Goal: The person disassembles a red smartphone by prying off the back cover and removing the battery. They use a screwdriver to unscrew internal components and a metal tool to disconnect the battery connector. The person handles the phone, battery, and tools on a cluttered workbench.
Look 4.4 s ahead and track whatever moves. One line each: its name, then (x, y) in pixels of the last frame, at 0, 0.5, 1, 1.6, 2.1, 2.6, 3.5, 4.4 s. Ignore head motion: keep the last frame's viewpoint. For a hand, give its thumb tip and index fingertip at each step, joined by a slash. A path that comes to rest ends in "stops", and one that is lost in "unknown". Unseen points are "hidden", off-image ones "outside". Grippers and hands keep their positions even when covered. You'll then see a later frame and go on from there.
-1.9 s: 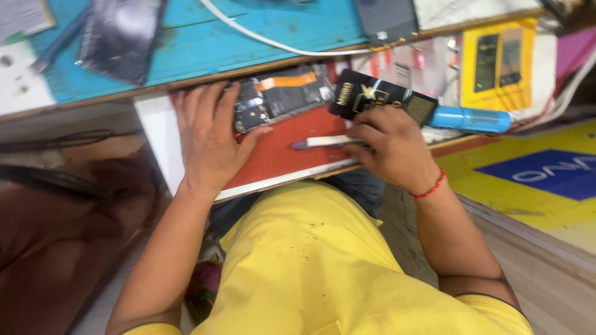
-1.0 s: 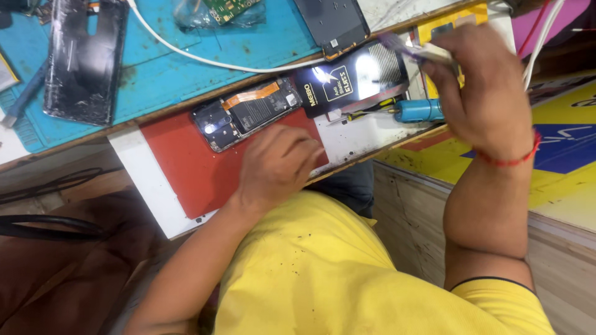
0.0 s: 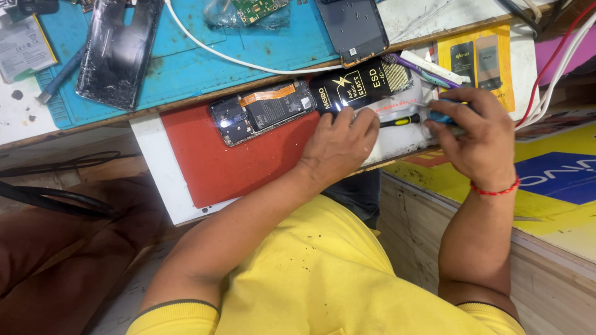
opened smartphone with orange flex cable: (263, 112) (263, 112) (264, 125) (258, 120) (258, 121) (257, 122) (259, 132) (259, 128)
black and yellow screwdriver: (399, 121) (351, 158) (239, 144) (146, 148) (129, 155) (97, 165) hidden (92, 164)
left hand: (365, 135)/(366, 125) (338, 160)/(336, 149) (255, 163)/(219, 127) (247, 162)/(200, 112) (248, 163)/(203, 113) (247, 160)/(202, 113) (246, 160)/(219, 128) (246, 161)/(216, 134)
right hand: (429, 124)/(434, 110) (384, 163)/(394, 131) (319, 122)/(317, 113) (254, 110)/(259, 111) (246, 115)/(250, 118) (229, 125)/(226, 110) (222, 116)/(221, 98) (227, 122)/(220, 112)

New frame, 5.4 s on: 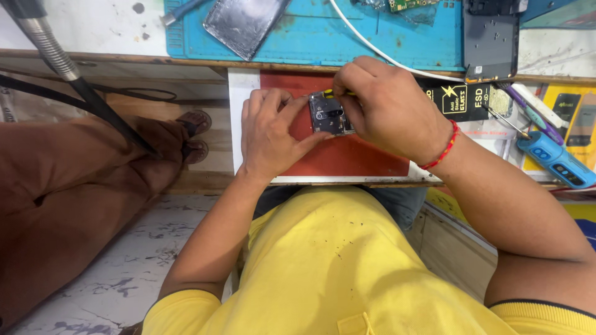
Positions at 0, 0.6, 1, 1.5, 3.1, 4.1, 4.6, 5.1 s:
opened smartphone with orange flex cable: (337, 115) (343, 119) (343, 125) (343, 120) (367, 114) (353, 113) stops
black and yellow screwdriver: (337, 93) hidden hidden hidden (401, 124) (343, 133) (339, 132) hidden
left hand: (329, 138)/(308, 99) (328, 146)/(308, 103) (325, 150)/(307, 104) (324, 148)/(308, 101) (303, 103)/(302, 100) (232, 26)/(225, 32) unknown
right hand: (343, 99)/(343, 91) (331, 88)/(329, 77) (324, 91)/(324, 76) (325, 87)/(320, 72) (402, 128)/(413, 118) (360, 141)/(358, 135) (352, 140)/(355, 138) (346, 133)/(339, 121)

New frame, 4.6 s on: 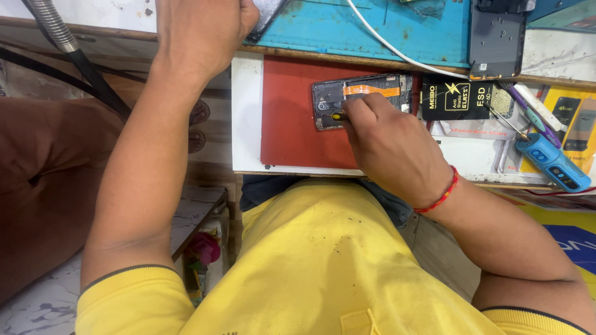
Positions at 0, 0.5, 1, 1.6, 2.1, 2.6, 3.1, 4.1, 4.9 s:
opened smartphone with orange flex cable: (358, 95) (358, 95) (321, 107) (324, 98) (340, 95) (323, 103) (324, 117) (360, 99) (365, 101)
black and yellow screwdriver: (340, 116) hidden hidden (321, 104) (327, 110) (325, 107) (342, 109) (378, 113) (391, 135)
right hand: (354, 125)/(356, 123) (347, 117)/(341, 104) (332, 114)/(330, 89) (336, 113)/(335, 101) (345, 118)/(344, 109) (341, 120)/(338, 102) (332, 129)/(331, 103) (389, 120)/(392, 116) (400, 146)/(404, 141)

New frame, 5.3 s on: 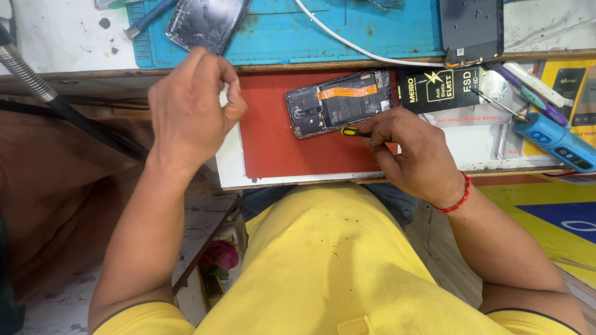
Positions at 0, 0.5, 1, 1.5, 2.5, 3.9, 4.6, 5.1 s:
opened smartphone with orange flex cable: (339, 102) (339, 102) (339, 102) (320, 100) (315, 103) (310, 100) (323, 98) (337, 94)
black and yellow screwdriver: (361, 133) (332, 133) (322, 126) (312, 118) (309, 123) (312, 120) (337, 118) (390, 117)
left hand: (235, 84)/(226, 84) (195, 37)/(189, 34) (217, 56)/(211, 57) (296, 143)/(284, 106) (298, 141)/(283, 107) (300, 133)/(287, 100) (316, 137)/(310, 120) (306, 125)/(306, 126)
right hand: (380, 145)/(378, 140) (358, 153)/(349, 137) (345, 131)/(339, 121) (325, 132)/(323, 121) (324, 124)/(313, 112) (327, 108)/(318, 98) (338, 123)/(332, 111) (388, 122)/(400, 112)

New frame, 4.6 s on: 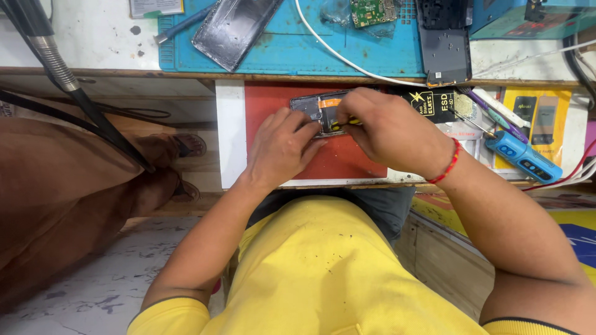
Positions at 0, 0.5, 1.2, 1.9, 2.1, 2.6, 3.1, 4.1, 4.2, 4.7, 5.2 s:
opened smartphone with orange flex cable: (328, 112) (339, 109) (342, 108) (342, 108) (340, 108) (341, 110) (336, 105) (307, 109) (303, 122) (325, 96) (315, 108)
black and yellow screwdriver: (348, 124) (396, 126) (419, 145) (352, 120) (333, 126) (323, 127) (295, 130) (278, 136) (277, 137) (274, 136) (306, 125)
left hand: (323, 144)/(319, 128) (314, 133)/(313, 134) (306, 122)/(303, 110) (282, 110)/(275, 98) (299, 147)/(293, 120) (296, 144)/(292, 123) (292, 144)/(290, 123) (291, 149)/(288, 126) (292, 149)/(288, 127) (291, 148)/(289, 124) (294, 138)/(294, 129)
right hand: (348, 128)/(345, 117) (390, 130)/(401, 121) (413, 149)/(433, 140) (343, 125)/(379, 112) (327, 133)/(357, 125) (321, 133)/(346, 127) (302, 139)/(302, 123) (298, 130)/(301, 117) (293, 135)/(290, 128) (295, 134)/(291, 119) (319, 131)/(313, 118)

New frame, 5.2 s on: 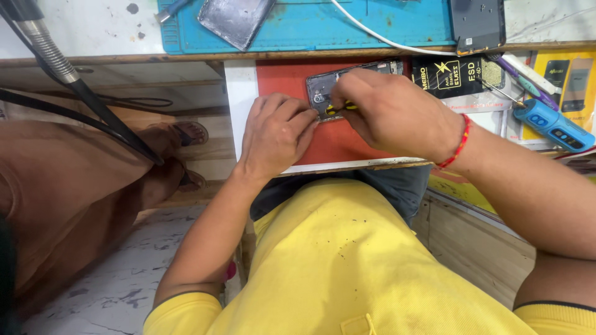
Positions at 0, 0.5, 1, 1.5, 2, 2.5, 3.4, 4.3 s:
opened smartphone with orange flex cable: (333, 91) (356, 97) (360, 93) (358, 96) (343, 95) (307, 109) (334, 175) (336, 175)
black and yellow screwdriver: (341, 107) (405, 116) (426, 135) (405, 132) (414, 135) (425, 138) (425, 138) hidden
left hand: (315, 124)/(314, 114) (311, 126)/(308, 127) (312, 119)/(311, 117) (229, 2)/outside (291, 131)/(282, 124) (309, 146)/(306, 118) (339, 182)/(345, 165) (338, 184)/(353, 163)
right hand: (346, 114)/(340, 101) (391, 125)/(404, 113) (411, 141)/(429, 134) (405, 141)/(410, 132) (363, 115)/(354, 72) (320, 147)/(330, 91) (352, 162)/(340, 115) (366, 154)/(354, 137)

